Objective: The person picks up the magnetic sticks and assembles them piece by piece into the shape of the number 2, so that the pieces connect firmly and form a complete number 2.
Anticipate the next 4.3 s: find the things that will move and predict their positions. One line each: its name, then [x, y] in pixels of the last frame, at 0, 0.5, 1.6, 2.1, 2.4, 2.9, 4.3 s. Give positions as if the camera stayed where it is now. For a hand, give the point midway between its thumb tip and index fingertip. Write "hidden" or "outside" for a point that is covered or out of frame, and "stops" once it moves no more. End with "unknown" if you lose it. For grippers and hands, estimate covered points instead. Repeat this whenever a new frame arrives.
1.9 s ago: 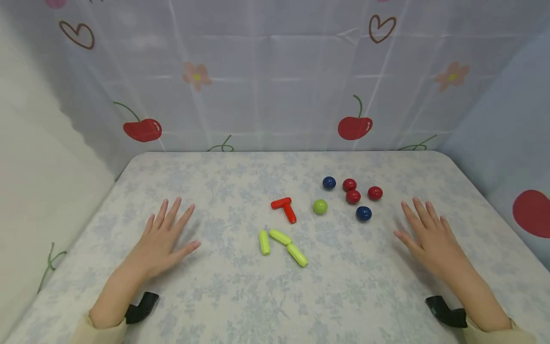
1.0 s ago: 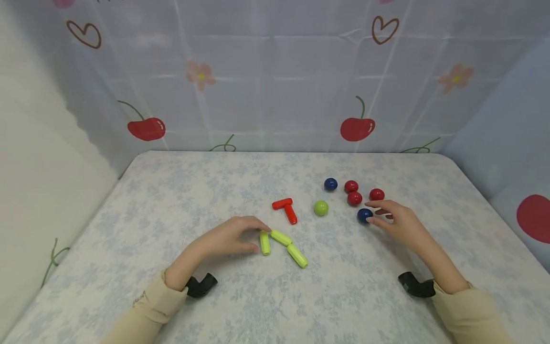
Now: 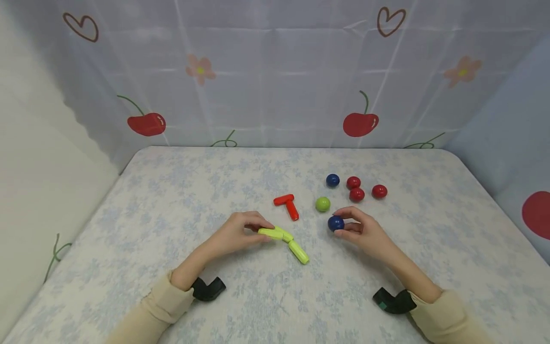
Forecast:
lime green magnetic stick: [271, 232] [289, 238] [290, 238] [291, 237] [292, 236] [294, 234] [283, 215]
blue magnetic ball: [336, 224] [310, 239] [312, 239] [313, 239] [314, 238] [315, 236] [303, 215]
green magnetic ball: [322, 204] [322, 204] [322, 204] [323, 204] [313, 198] [271, 215] [265, 213]
left hand: [274, 236] [293, 240] [300, 198] [331, 207] [321, 200] [279, 216] [289, 217]
right hand: [336, 224] [312, 239] [314, 239] [316, 239] [316, 238] [317, 235] [309, 224]

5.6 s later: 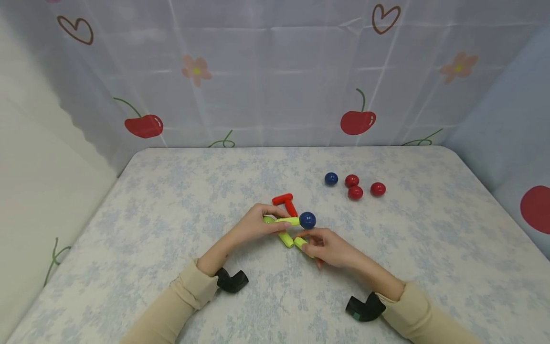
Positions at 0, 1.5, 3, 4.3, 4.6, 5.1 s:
lime green magnetic stick: [287, 222] [296, 209] [289, 209] stops
lime green magnetic stick: [303, 247] [317, 227] [309, 229] stops
blue magnetic ball: [308, 221] [314, 208] [307, 210] stops
blue magnetic ball: [331, 179] [331, 179] [331, 179] [314, 157] [315, 168] [326, 206]
green magnetic ball: [269, 221] [279, 206] [274, 207] hidden hidden hidden
left hand: [291, 223] [301, 210] [296, 211] [305, 211] stops
right hand: [300, 243] [321, 220] [312, 213] [314, 157] [313, 167] [323, 205]

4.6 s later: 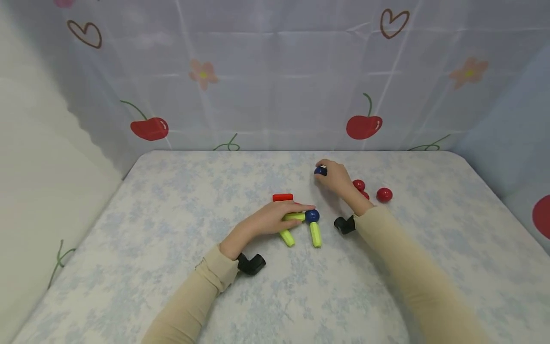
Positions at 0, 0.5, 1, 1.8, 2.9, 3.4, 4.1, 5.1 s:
lime green magnetic stick: [287, 237] [287, 237] [287, 237] [287, 237] [289, 240] [301, 253] stops
blue magnetic ball: [321, 172] [332, 212] [325, 253] [322, 252] stops
left hand: [310, 216] [309, 215] [309, 214] [304, 213] [285, 239] [300, 257] [303, 253] [284, 202]
right hand: [319, 171] [329, 210] [325, 244] stops

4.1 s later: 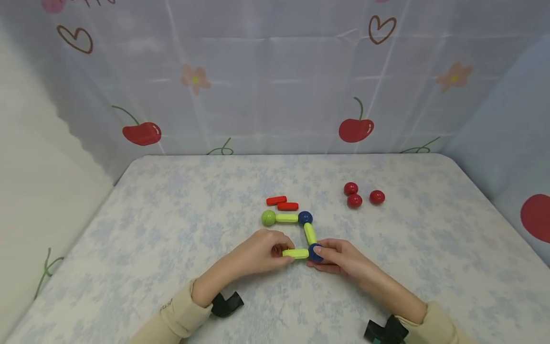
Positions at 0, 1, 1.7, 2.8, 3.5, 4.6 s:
red magnetic ball: [354, 202] [354, 202] [356, 202] [300, 216] [274, 254] [273, 254]
left hand: [296, 256] [278, 205] [361, 196] [308, 218] [279, 257] [279, 254]
right hand: [315, 248] [314, 247] [315, 250] [315, 250] [315, 247] [300, 254]

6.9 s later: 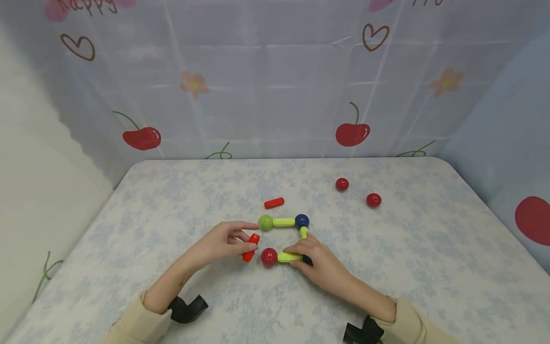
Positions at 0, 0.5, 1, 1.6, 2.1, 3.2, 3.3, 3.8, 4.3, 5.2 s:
red magnetic stick: [251, 247] [259, 278] [266, 278] [267, 278] [267, 278] [267, 277] [266, 276] [268, 276] [272, 276] [273, 280]
red magnetic ball: [374, 201] [374, 201] [374, 201] [374, 201] [374, 201] [371, 205] [360, 213] [286, 296] [274, 302] [275, 302]
left hand: [261, 237] [266, 262] [272, 259] [276, 256] [275, 257] [275, 256] [275, 256] [276, 257] [277, 258] [282, 281]
right hand: [289, 258] [290, 258] [289, 257] [289, 256] [289, 257] [366, 204] [356, 214] [285, 290] [273, 297] [277, 297]

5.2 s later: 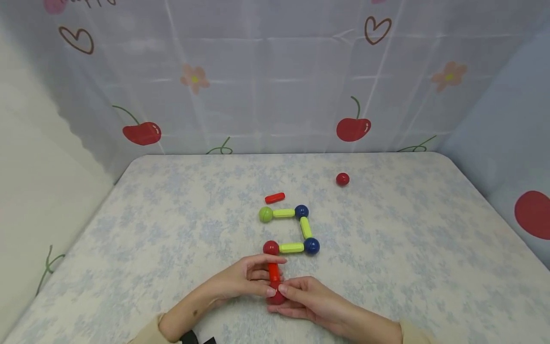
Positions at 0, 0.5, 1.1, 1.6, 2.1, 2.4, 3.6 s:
red magnetic stick: [274, 273] [272, 270] [272, 269] [271, 269] [271, 266] stops
red magnetic stick: [275, 198] [275, 198] [275, 198] [283, 194] [306, 234] [300, 274] [292, 286]
red magnetic ball: [276, 294] [274, 290] [274, 290] [272, 289] [272, 286] stops
right hand: [278, 290] [316, 204] [281, 195] [288, 195] [314, 235] [308, 273] [298, 285]

